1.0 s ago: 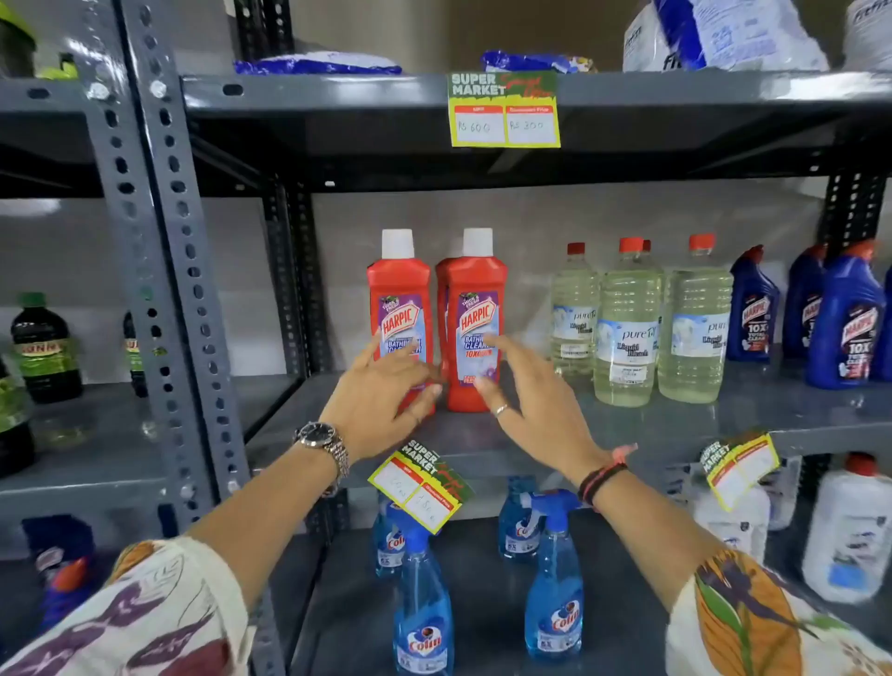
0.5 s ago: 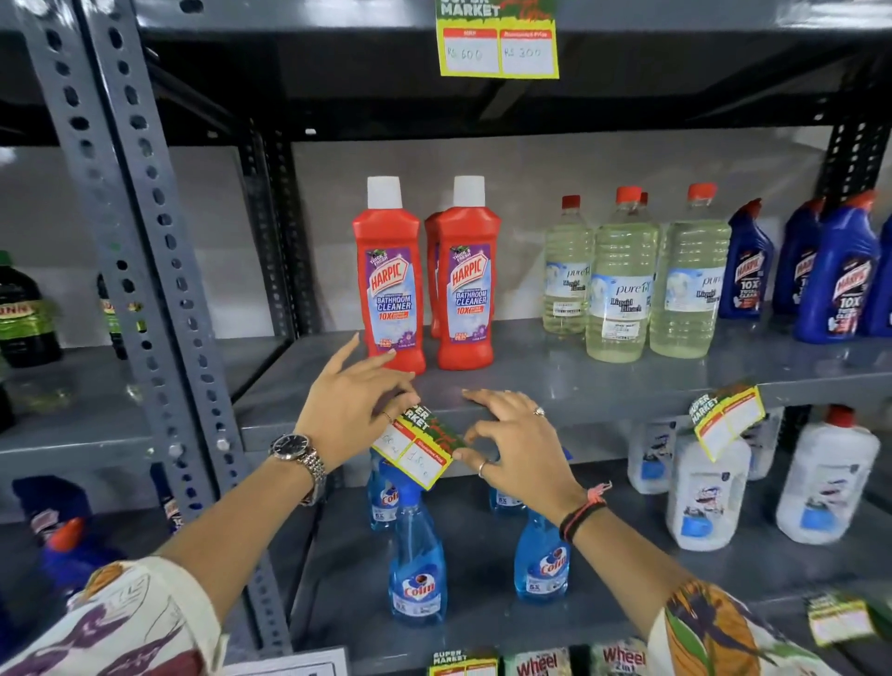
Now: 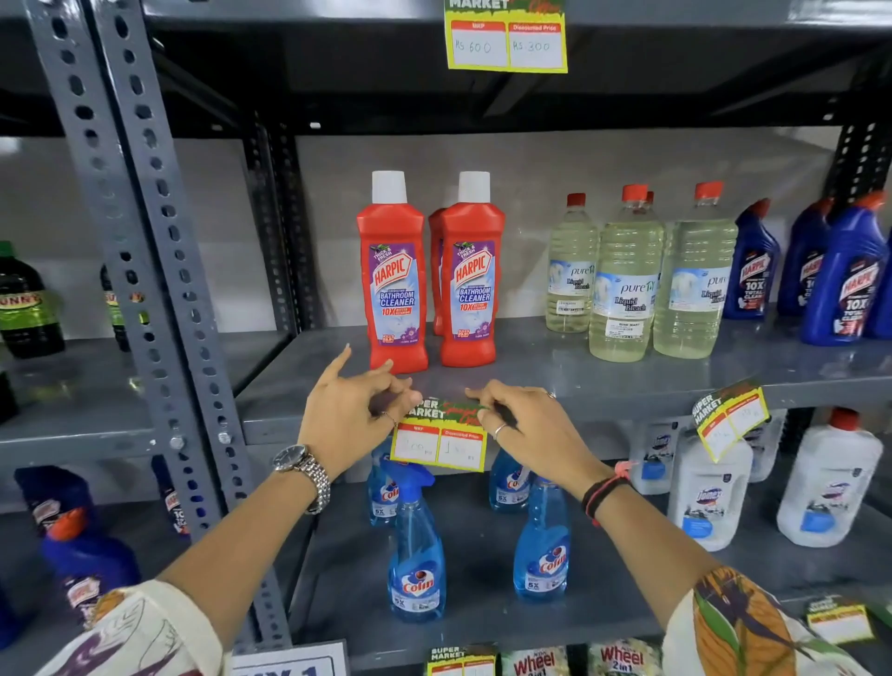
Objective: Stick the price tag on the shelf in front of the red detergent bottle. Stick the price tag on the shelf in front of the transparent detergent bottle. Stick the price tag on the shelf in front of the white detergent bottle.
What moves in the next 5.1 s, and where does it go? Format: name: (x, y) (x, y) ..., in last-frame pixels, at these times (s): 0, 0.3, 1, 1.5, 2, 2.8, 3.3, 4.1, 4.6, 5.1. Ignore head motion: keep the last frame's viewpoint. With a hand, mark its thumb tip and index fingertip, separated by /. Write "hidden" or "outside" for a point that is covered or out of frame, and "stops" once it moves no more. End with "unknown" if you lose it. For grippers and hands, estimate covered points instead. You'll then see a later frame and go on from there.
yellow supermarket price tag: (439, 433) (449, 458) (449, 441) stops
left hand: (417, 395)/(406, 397) (424, 430)/(414, 431) (426, 412)/(406, 409) (418, 412)/(422, 396) (590, 425)/(583, 418) (703, 389)/(695, 394) (703, 405)/(697, 406) (717, 385)/(693, 384) (703, 383)/(695, 379) outside/(883, 373)
right hand: (482, 414)/(492, 420) (485, 435)/(498, 440) (466, 416)/(487, 401) (481, 407)/(487, 393) (732, 347)/(723, 346) (761, 378)/(767, 387) (762, 402)/(768, 408) (733, 387)/(745, 372) (772, 386)/(770, 377) outside

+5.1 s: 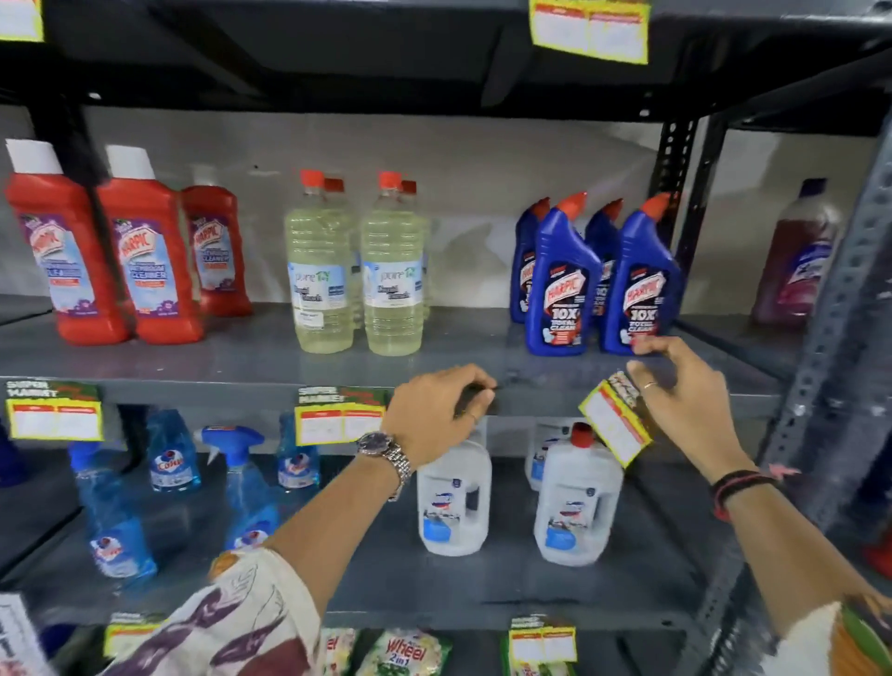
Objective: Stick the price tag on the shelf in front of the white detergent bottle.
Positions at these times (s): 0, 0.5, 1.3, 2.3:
yellow supermarket price tag: (617, 415) (620, 417) (632, 435) (634, 422)
left hand: (488, 392)/(491, 385) (627, 373)/(613, 368) (599, 419)/(594, 417) (620, 393)/(605, 382)
right hand: (635, 364)/(637, 351) (658, 438)/(662, 432) (665, 418)/(683, 419) (646, 395)/(660, 381)

